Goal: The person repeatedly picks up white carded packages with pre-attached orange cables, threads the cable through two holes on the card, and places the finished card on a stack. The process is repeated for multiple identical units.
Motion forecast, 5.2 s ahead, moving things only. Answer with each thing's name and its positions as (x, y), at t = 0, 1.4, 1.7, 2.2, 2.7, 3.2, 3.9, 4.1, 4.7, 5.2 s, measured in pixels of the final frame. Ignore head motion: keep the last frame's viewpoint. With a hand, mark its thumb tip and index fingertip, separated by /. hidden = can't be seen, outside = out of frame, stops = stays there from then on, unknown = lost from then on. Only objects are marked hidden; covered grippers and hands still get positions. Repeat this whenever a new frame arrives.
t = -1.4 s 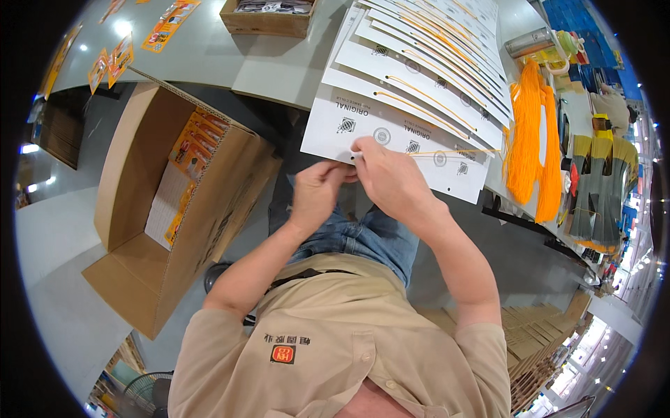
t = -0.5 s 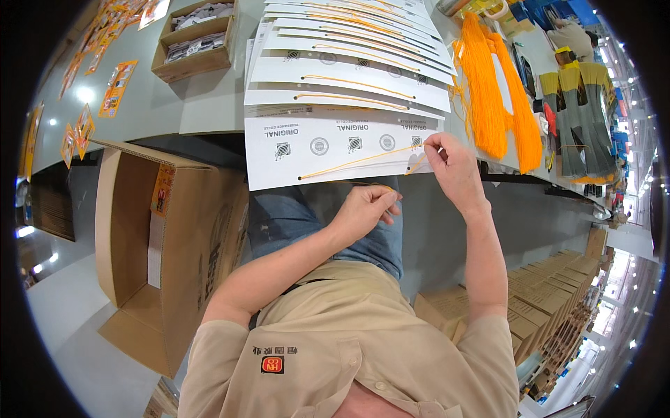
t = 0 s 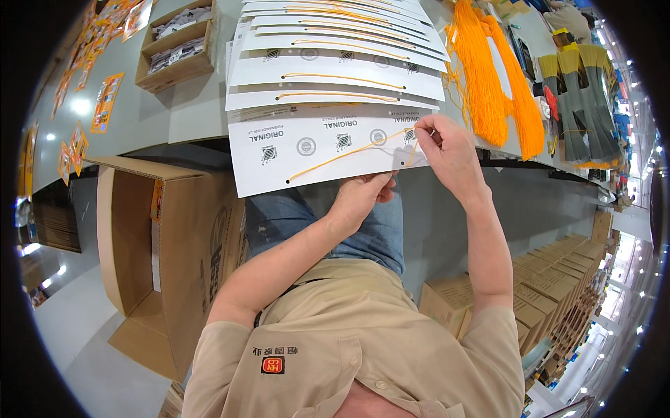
white printed card: (330, 146) (330, 146) (330, 146) (330, 146) (338, 87) (337, 94) (339, 99) stops
white printed card: hidden hidden hidden hidden (373, 114) (373, 114) (373, 114) (373, 114) (351, 143) (339, 146)
orange string: (351, 153) (354, 181) (352, 183) (336, 184) (347, 87) (342, 95) (349, 100) stops
orange string: hidden hidden hidden hidden hidden (443, 112) (453, 183) (397, 162) (381, 164) (342, 165)
left hand: (390, 170)/(394, 172) (336, 187)/(335, 185) (337, 193)/(337, 193) (317, 189)/(321, 177) (331, 126)/(324, 89) (317, 140)/(318, 112) (357, 212)/(360, 200) (336, 213)/(339, 204) (292, 181)/(298, 176) (281, 201)/(288, 207)
right hand: (421, 132)/(422, 127) (345, 211)/(346, 205) (349, 202)/(349, 196) (374, 205)/(381, 206) (437, 109)/(441, 101) (442, 139)/(443, 139) (470, 140)/(462, 139) (310, 164)/(306, 156) (291, 169)/(290, 160) (406, 173)/(406, 168)

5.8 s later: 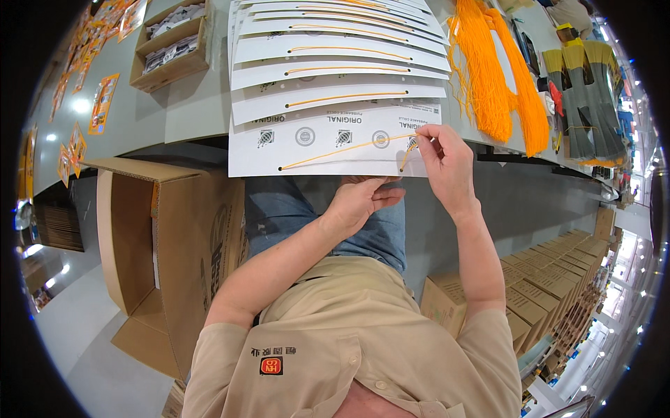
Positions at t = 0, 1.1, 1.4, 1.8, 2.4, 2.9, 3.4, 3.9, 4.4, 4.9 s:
white printed card: (335, 141) (335, 141) (335, 141) (335, 141) (349, 116) (343, 85) (338, 80) stops
white printed card: hidden hidden hidden hidden hidden (359, 126) (360, 119) (340, 133) (340, 133) (345, 129)
orange string: (351, 149) (341, 168) (341, 170) (331, 176) (334, 139) (335, 95) (340, 88) stops
orange string: hidden hidden hidden hidden hidden hidden (458, 103) (444, 176) (298, 161) (294, 162)
left hand: (385, 170)/(394, 166) (342, 185)/(344, 192) (342, 195)/(343, 197) (326, 180)/(330, 182) (314, 128)/(327, 112) (326, 140)/(324, 105) (327, 137)/(325, 126) (354, 228)/(352, 215) (291, 182)/(299, 170) (286, 177)/(294, 170)
right hand: (420, 139)/(421, 132) (347, 210)/(348, 201) (351, 206)/(350, 199) (352, 207)/(358, 205) (407, 303)/(413, 293) (470, 140)/(473, 147) (454, 132)/(459, 130) (453, 117)/(452, 115) (308, 160)/(306, 151) (301, 168)/(304, 159)

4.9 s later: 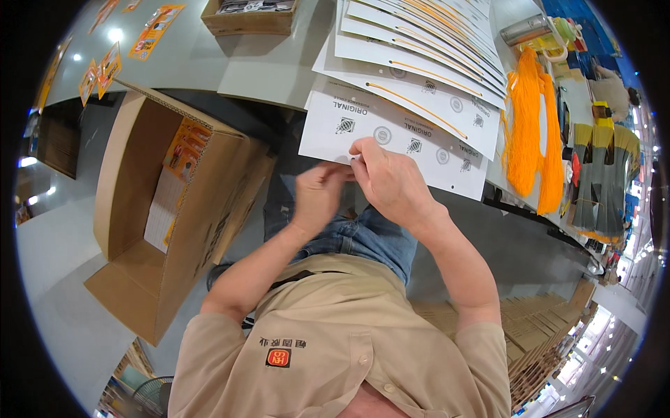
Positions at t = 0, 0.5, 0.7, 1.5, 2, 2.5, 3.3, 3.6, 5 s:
white printed card: (403, 142) (393, 148) (393, 148) (393, 148) (393, 148) (393, 148) (393, 148) (413, 139) (403, 116)
orange string: (356, 158) (396, 175) (404, 163) (408, 161) (389, 173) (390, 172) (387, 179) (415, 159) (412, 123)
left hand: (331, 168)/(340, 165) (319, 193)/(318, 203) (408, 215)/(405, 225) (432, 184)/(438, 183) (397, 213)/(398, 224) (384, 181)/(384, 184) (373, 179)/(375, 177) (394, 148)/(403, 136) (378, 151)/(383, 145)
right hand: (361, 166)/(366, 158) (450, 193)/(453, 190) (468, 175)/(468, 173) (478, 168)/(480, 164) (408, 227)/(410, 222) (384, 214)/(388, 204) (404, 219)/(411, 219) (485, 193)/(488, 190) (505, 188)/(508, 189)

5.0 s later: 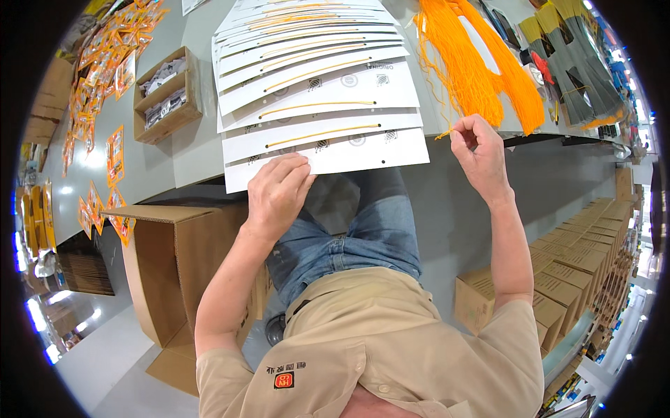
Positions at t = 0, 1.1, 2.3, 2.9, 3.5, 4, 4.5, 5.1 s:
white printed card: (330, 160) (324, 161) (315, 161) (316, 158) (315, 157) (325, 172) stops
orange string: (444, 120) (344, 145) (346, 145) (341, 147) (346, 144) (314, 195) (344, 176) (339, 176)
left hand: (307, 172)/(306, 165) (287, 209)/(291, 195) (283, 213)/(288, 197) (298, 204)/(305, 196) (293, 208)/(294, 192) (264, 231)/(271, 225) (330, 225)/(336, 235) (384, 182)/(395, 176)
right hand: (455, 133)/(459, 132) (289, 197)/(287, 190) (294, 197)/(293, 190) (280, 188)/(283, 182) (287, 185)/(288, 178) (320, 205)/(320, 197) (399, 156)/(400, 152) (397, 165)/(396, 158)

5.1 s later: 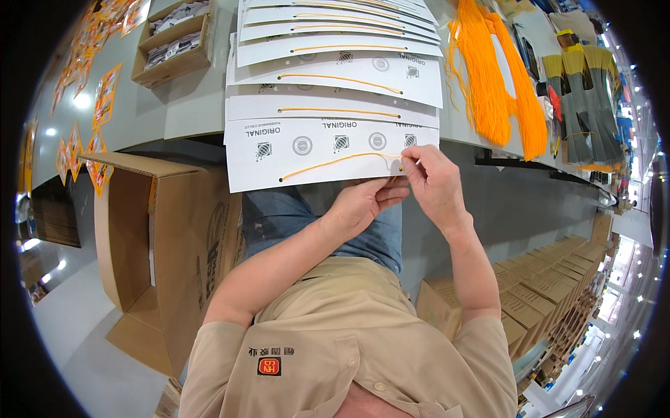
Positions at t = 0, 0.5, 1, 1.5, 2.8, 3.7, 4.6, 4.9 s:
orange string: (343, 159) (337, 175) (338, 180) stops
left hand: (387, 174)/(399, 171) (354, 214)/(362, 217) (337, 186)/(334, 187) (322, 182)/(324, 179) (341, 195)/(346, 193) (342, 200)/(345, 199) (334, 198)/(337, 204) (339, 208)/(340, 212)
right hand: (407, 161)/(408, 153) (351, 217)/(354, 213) (343, 211)/(342, 202) (344, 204)/(347, 198) (353, 211)/(360, 208) (350, 210)/(355, 197) (362, 218)/(362, 218) (371, 214)/(370, 208)

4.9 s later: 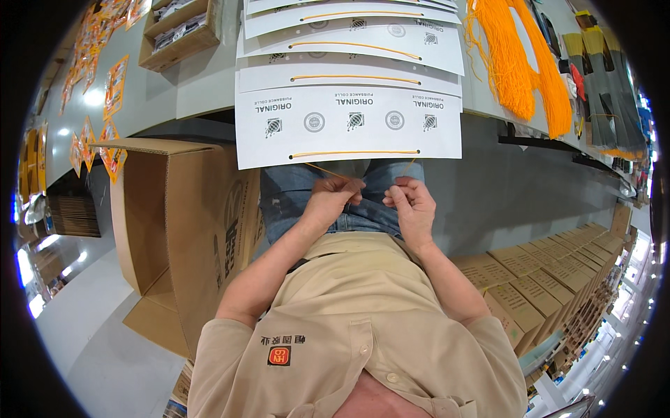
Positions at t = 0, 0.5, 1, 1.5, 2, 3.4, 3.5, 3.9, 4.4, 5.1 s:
white printed card: (350, 125) (350, 125) (350, 125) (350, 125) (350, 125) (355, 84) (353, 45) (338, 82) (348, 83) (348, 83)
white printed card: hidden hidden hidden hidden hidden (405, 91) (405, 91) (405, 91) (370, 109) (350, 112)
orange string: (354, 153) (354, 149) (350, 153) (349, 150) (355, 156) (381, 98) (354, 42) (333, 80) (348, 84) (348, 84)
orange string: hidden hidden hidden hidden hidden hidden hidden (461, 41) (493, 69) (388, 95)
left hand: (359, 181)/(361, 185) (353, 179)/(355, 193) (303, 206)/(310, 210) (341, 178)/(344, 180) (335, 169)/(339, 171) (293, 95)/(292, 74) (289, 53)/(293, 39) (313, 124)/(305, 88) (335, 152)/(336, 137) (298, 159)/(303, 143)
right hand: (393, 188)/(392, 182) (405, 166)/(405, 156) (373, 184)/(372, 177) (340, 190)/(343, 183) (341, 184)/(340, 181) (465, 132)/(467, 128) (472, 97)/(471, 89) (445, 75)/(446, 71) (500, 104)/(498, 104) (314, 136)/(311, 128)

